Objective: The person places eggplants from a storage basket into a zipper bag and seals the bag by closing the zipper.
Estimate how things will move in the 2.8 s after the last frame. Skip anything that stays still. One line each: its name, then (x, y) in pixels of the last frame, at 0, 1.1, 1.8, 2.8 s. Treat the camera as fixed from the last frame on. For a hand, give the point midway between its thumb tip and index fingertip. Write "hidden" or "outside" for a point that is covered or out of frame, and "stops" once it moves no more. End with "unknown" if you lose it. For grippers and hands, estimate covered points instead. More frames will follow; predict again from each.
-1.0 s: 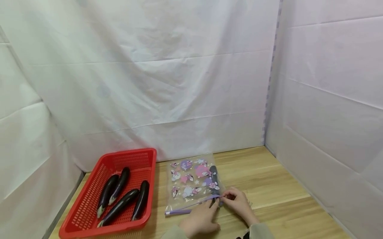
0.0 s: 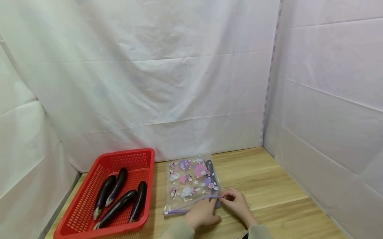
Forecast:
left hand: (220, 210) (214, 222) (186, 217) (151, 182)

